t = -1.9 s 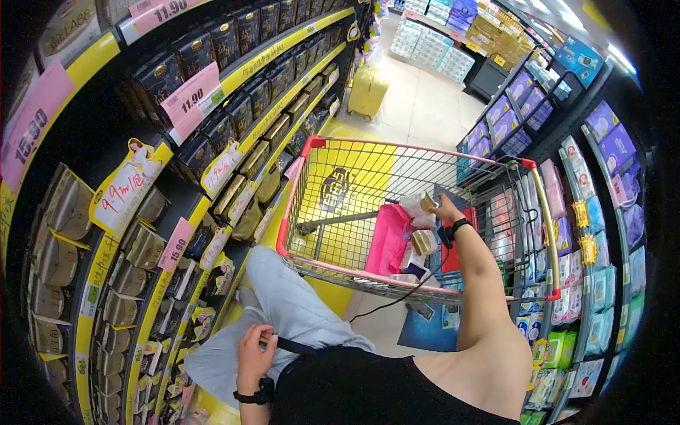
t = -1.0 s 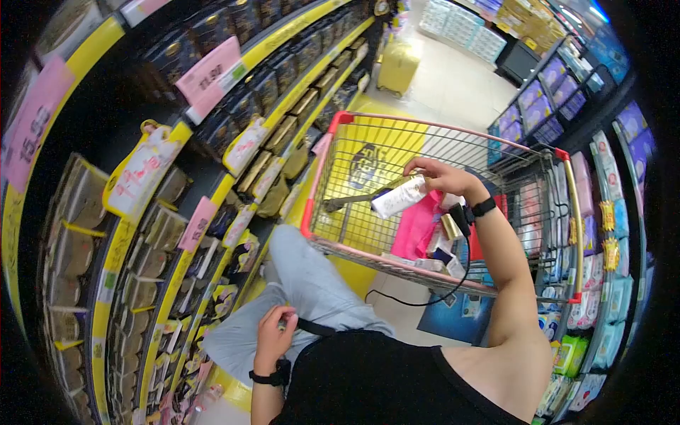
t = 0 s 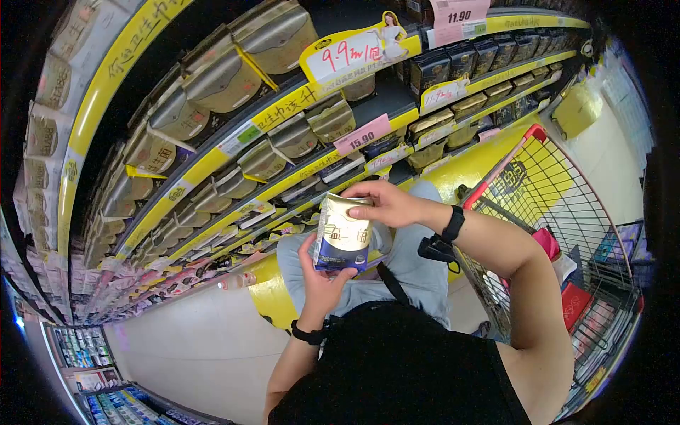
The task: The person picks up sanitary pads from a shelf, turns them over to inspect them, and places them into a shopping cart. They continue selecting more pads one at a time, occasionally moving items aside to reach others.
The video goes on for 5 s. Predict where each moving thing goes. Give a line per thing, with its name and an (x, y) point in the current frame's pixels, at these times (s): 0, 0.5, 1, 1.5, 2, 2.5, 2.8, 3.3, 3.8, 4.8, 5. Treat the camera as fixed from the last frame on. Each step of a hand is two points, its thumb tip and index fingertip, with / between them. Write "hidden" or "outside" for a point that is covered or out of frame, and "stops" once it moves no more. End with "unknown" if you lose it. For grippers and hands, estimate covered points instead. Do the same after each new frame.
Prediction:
gold and blue sanitary pad pack: (344, 234) (343, 233) (341, 234) outside hidden hidden hidden hidden hidden hidden hidden
gold and blue sanitary pad pack: (548, 290) (548, 290) (548, 290) (548, 290) (548, 290) (548, 290) (548, 290) (548, 290) (548, 290) (526, 232) (501, 216)
left hand: (358, 271)/(319, 236) (347, 256)/(324, 234) (348, 261)/(329, 239) (326, 257)/(302, 243) (331, 269)/(318, 255) (331, 277)/(324, 261) (336, 277)/(331, 261) (343, 275)/(338, 262) (374, 283)/(373, 271) (369, 275)/(368, 269) (366, 273)/(365, 266)
right hand: (351, 215)/(340, 203) (359, 226)/(337, 205) (356, 237)/(341, 214) (422, 3)/outside outside (300, 0)/outside outside outside (607, 181)/(604, 181) (543, 240)/(534, 210) (539, 223)/(517, 168)

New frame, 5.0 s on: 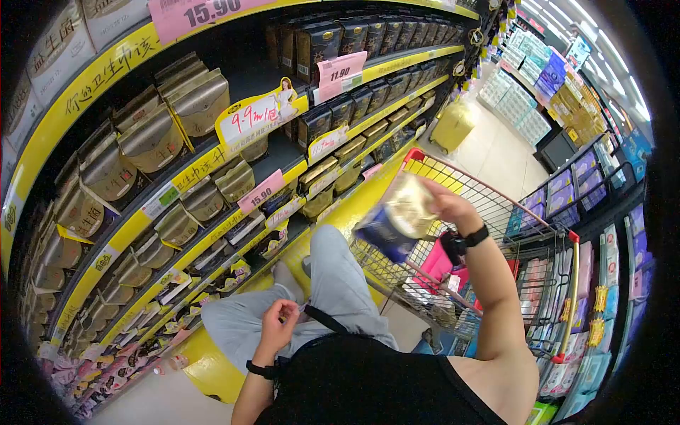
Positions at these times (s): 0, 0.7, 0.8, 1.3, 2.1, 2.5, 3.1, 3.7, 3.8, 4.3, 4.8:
gold and blue sanitary pad pack: (397, 218) (264, 272) (267, 263) (268, 246) (252, 73) (247, 76) (255, 75) stops
gold and blue sanitary pad pack: hidden hidden hidden hidden hidden hidden hidden (451, 286) (451, 286) (442, 282) (376, 234)
left hand: (297, 311)/(294, 306) (272, 301)/(259, 290) (275, 293)/(263, 284) (274, 287)/(262, 278) (276, 306)/(267, 298) (281, 311)/(273, 302) (285, 318)/(277, 310) (315, 307)/(312, 299) (321, 311)/(318, 303) (319, 316)/(317, 307) (313, 311)/(310, 297)
right hand: (431, 211)/(400, 181) (267, 262)/(258, 248) (267, 253)/(258, 241) (279, 234)/(262, 218) (273, 64)/(251, 48) (266, 69)/(244, 51) (433, 73)/(410, 79) (455, 259)/(463, 260) (441, 284)/(451, 280) (436, 276)/(447, 266) (408, 222)/(368, 191)

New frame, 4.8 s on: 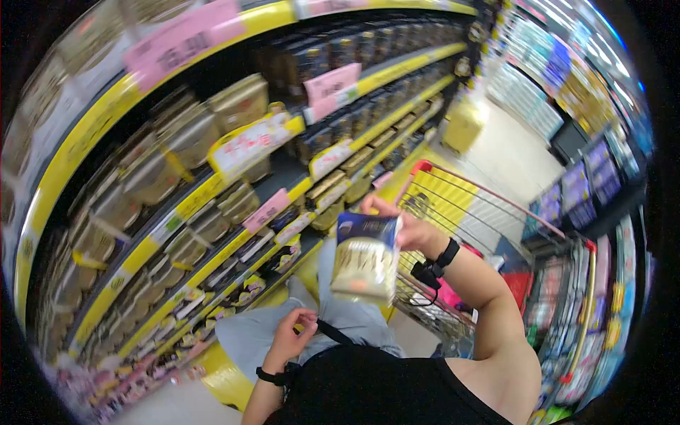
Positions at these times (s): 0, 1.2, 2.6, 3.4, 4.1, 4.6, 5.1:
gold and blue sanitary pad pack: (365, 258) (248, 308) (296, 76) (222, 76) (224, 85) stops
left hand: (317, 327)/(314, 314) (226, 302)/(225, 296) (260, 318)/(255, 314) (277, 325)/(273, 321) (284, 327)/(278, 322) (293, 330)/(289, 328) (328, 323)/(326, 317)
right hand: (400, 244)/(361, 212) (288, 312)/(260, 294) (327, 101)/(334, 71) (251, 64)/(235, 49) (261, 71)/(243, 53) (463, 123)/(449, 112) (495, 246)/(495, 249)

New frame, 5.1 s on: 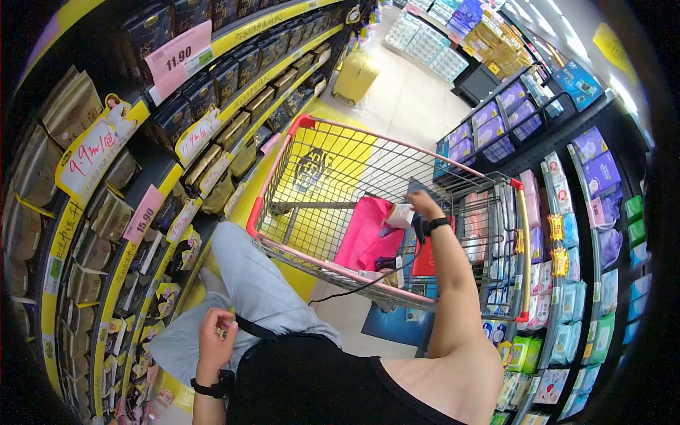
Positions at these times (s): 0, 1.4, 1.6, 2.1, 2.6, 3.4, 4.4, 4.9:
gold and blue sanitary pad pack: (401, 216) (171, 291) (162, 346) (164, 341) (162, 327) (148, 218) (124, 190) (122, 189)
left hand: (236, 325)/(231, 319) (203, 351)/(169, 329) (163, 373)/(134, 350) (150, 351)/(136, 342) (173, 339)/(137, 325) (180, 338)/(150, 322) (203, 341)/(184, 328) (203, 342)/(187, 329)
right hand: (404, 195)/(405, 197) (187, 258)/(169, 297) (164, 316)/(167, 352) (183, 335)/(186, 338) (184, 337)/(173, 322) (171, 221)/(144, 193) (141, 183)/(123, 166) (144, 185)/(126, 154)

